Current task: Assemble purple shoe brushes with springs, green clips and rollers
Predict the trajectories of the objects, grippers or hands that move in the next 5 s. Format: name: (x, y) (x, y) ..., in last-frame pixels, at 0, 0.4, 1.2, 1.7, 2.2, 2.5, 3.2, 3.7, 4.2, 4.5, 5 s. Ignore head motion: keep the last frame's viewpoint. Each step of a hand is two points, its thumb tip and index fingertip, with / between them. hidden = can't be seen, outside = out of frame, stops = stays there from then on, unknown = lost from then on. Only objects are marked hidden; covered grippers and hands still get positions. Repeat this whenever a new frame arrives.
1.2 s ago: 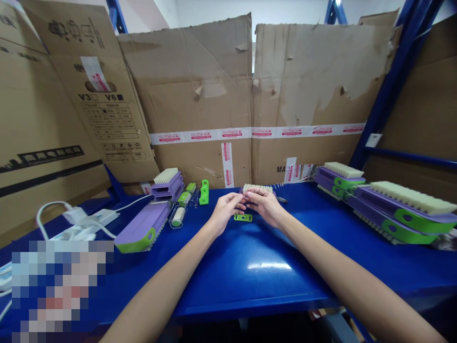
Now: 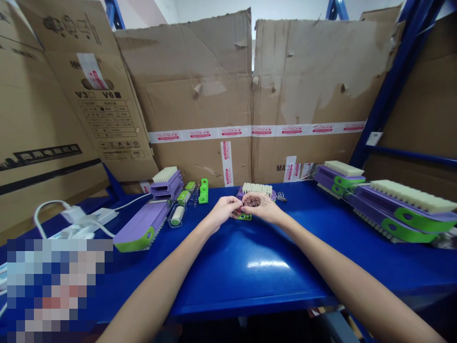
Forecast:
flat green slotted plate: (244, 217) (242, 217) (237, 209) (238, 203) (235, 198) (240, 195) (237, 200) (237, 200) (239, 201) (238, 206) (239, 208)
metal coil spring: (266, 199) (263, 204) (260, 205) (260, 207) (260, 208) (261, 205) (254, 207) stops
left hand: (246, 204)/(243, 207) (244, 204)/(241, 210) (235, 208)/(234, 206) (240, 202)/(236, 204) (244, 198)/(239, 198) (241, 201)/(239, 194) (241, 209)/(241, 196) (241, 205)/(239, 195) (243, 203)/(241, 195) (241, 205)/(241, 197) (244, 209)/(243, 199)

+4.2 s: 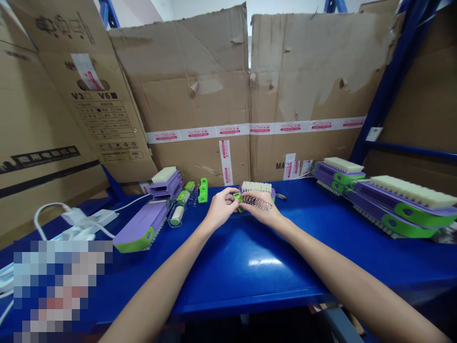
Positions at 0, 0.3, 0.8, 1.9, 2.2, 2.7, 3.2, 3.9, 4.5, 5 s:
flat green slotted plate: (238, 200) (237, 205) (238, 207) (240, 212) (238, 212) (240, 211) (239, 214) (237, 215) stops
metal coil spring: (256, 202) (255, 202) (255, 205) (252, 206) (248, 204) (249, 201) (252, 205) (247, 205) stops
left hand: (242, 201)/(240, 194) (239, 204)/(240, 196) (243, 208)/(242, 198) (242, 207)/(246, 200) (243, 209)/(246, 201) (246, 214)/(250, 201) (244, 217)/(249, 208) (240, 218)/(249, 207) (243, 216)/(248, 205) (235, 218)/(247, 207)
right hand: (240, 204)/(239, 198) (238, 208)/(235, 200) (239, 208)/(236, 203) (241, 215)/(239, 209) (240, 212)/(240, 208) (240, 213)/(239, 209) (239, 215)/(241, 208) (238, 213)/(239, 208) (238, 215)/(238, 209) (236, 213)/(235, 208)

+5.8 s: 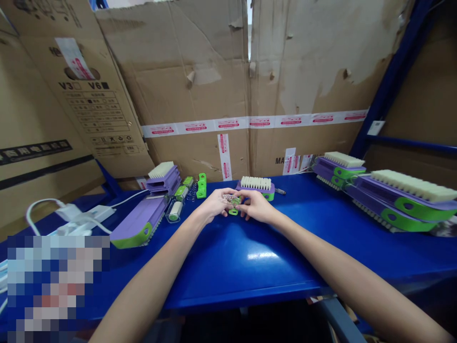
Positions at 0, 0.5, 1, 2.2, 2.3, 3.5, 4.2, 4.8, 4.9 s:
purple shoe brush body: (256, 186) (256, 186) (256, 186) (256, 186) (256, 186) (256, 186) (252, 188) (250, 196) (251, 196)
flat green slotted plate: (234, 208) (234, 209) (237, 209) (236, 197) (238, 198) (239, 195) hidden hidden hidden
metal coil spring: (229, 200) (240, 208) (244, 201) (228, 183) (221, 183) (220, 188) (221, 187) (226, 199) (226, 200)
left hand: (233, 209)/(240, 197) (230, 210)/(243, 197) (238, 212)/(244, 199) (242, 195)/(236, 190) (242, 193)/(234, 189) (227, 177)/(225, 181) (224, 190)/(223, 185) (225, 200)/(230, 195) (228, 202)/(233, 195)
right hand: (235, 208)/(231, 200) (237, 208)/(232, 199) (236, 208)/(235, 200) (239, 192)/(239, 192) (238, 191)/(239, 192) (238, 194)/(240, 188) (256, 197)/(263, 179) (260, 204)/(257, 185) (260, 205)/(256, 186)

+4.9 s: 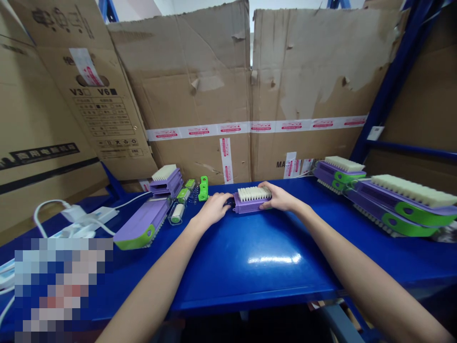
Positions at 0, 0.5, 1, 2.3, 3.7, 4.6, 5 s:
purple shoe brush body: (252, 199) (252, 200) (251, 200) (250, 201) (249, 198) (239, 196) (241, 192)
flat green slotted plate: hidden hidden (223, 206) (228, 203) hidden (240, 178) (242, 183)
left hand: (230, 205)/(234, 198) (222, 217)/(223, 194) (227, 218)/(228, 196) (232, 215)/(232, 195) (226, 201)/(229, 190) (242, 193)/(232, 181) (239, 196)/(236, 178)
right hand: (261, 208)/(257, 189) (260, 209)/(255, 187) (259, 209)/(255, 181) (258, 210)/(253, 182) (256, 206)/(253, 182) (245, 195)/(244, 178) (244, 198)/(246, 179)

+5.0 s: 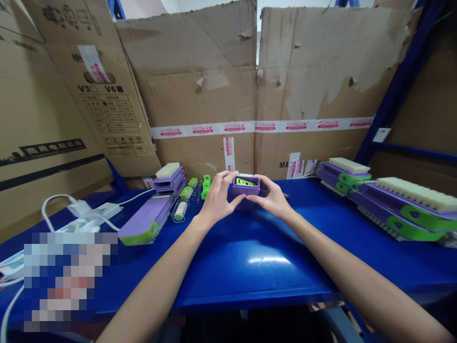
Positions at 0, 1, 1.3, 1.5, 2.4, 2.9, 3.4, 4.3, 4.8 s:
flat green slotted plate: (246, 182) (246, 188) (247, 192) (247, 192) (247, 189) (247, 192) (241, 197) (247, 194) (247, 194)
left hand: (243, 195)/(239, 177) (243, 196)/(242, 188) (246, 199)/(247, 189) (244, 198)/(245, 190) (246, 198)/(237, 191) (246, 197)/(241, 196) (241, 196)/(238, 199) (245, 198)/(249, 190) (244, 198)/(248, 191)
right hand: (247, 197)/(249, 178) (248, 198)/(248, 179) (250, 198)/(245, 181) (249, 199)/(244, 183) (251, 195)/(250, 181) (254, 196)/(248, 184) (254, 198)/(243, 187) (253, 197)/(246, 184) (252, 197)/(246, 184)

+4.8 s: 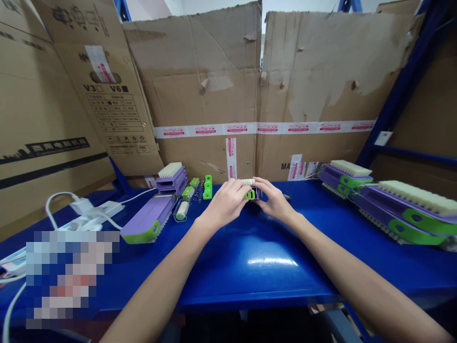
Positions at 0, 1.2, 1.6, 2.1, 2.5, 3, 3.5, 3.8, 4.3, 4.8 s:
flat green slotted plate: (250, 194) (249, 193) (250, 192) (251, 188) (253, 185) stops
green plastic end clip: (207, 192) (207, 192) (207, 192) (207, 192) (207, 192) (207, 192) (215, 192) (222, 195) stops
left hand: (246, 198)/(251, 191) (248, 200)/(249, 190) (246, 201)/(248, 197) (231, 191)/(236, 177) (210, 192)/(210, 188) (198, 193)/(202, 188) (210, 196)/(212, 196) (218, 198)/(222, 200) (216, 197)/(214, 197) (191, 204)/(191, 200)
right hand: (254, 198)/(249, 184) (253, 199)/(249, 185) (253, 198)/(250, 184) (255, 195)/(254, 180) (256, 194)/(257, 178) stops

